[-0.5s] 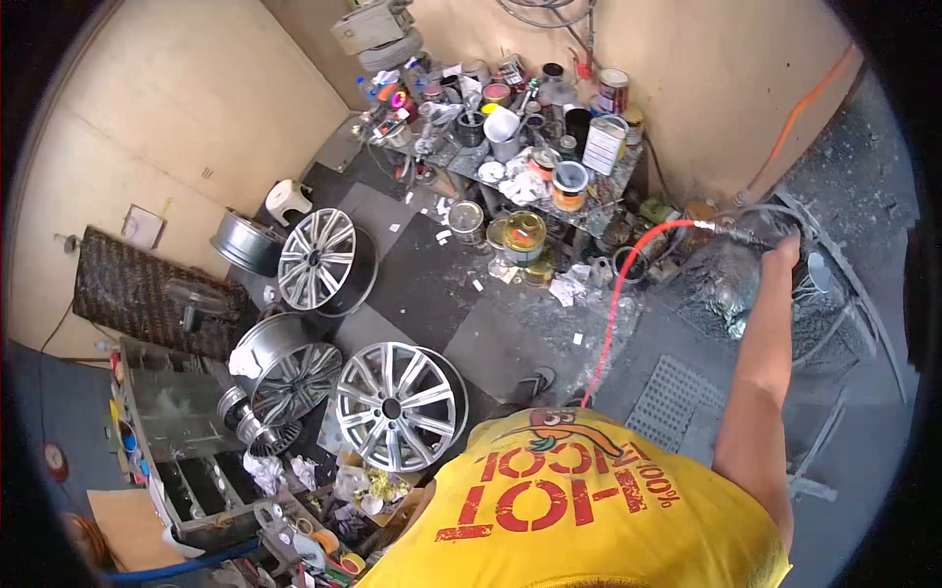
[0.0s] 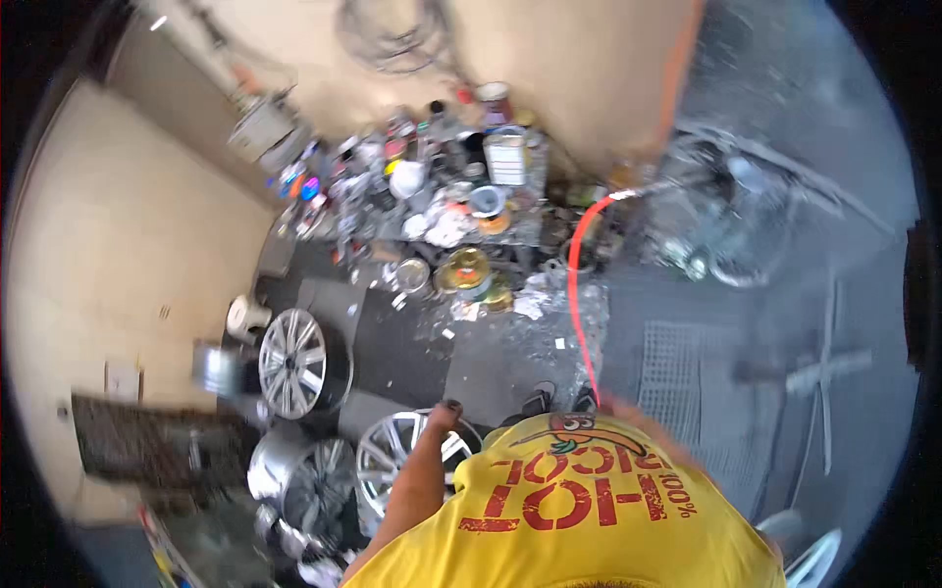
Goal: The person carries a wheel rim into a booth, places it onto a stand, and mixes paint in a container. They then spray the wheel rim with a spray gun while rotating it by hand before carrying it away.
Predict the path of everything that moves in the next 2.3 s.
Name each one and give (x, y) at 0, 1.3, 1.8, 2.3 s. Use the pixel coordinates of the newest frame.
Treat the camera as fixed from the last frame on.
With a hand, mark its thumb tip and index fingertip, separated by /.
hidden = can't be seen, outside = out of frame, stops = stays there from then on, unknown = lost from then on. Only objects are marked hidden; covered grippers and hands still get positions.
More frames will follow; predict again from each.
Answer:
left hand: (461, 407)/(459, 406) (593, 475)/(589, 465) (675, 493)/(677, 482) (775, 499)/(764, 496)
right hand: (601, 391)/(609, 374) (653, 584)/(647, 583) outside outside

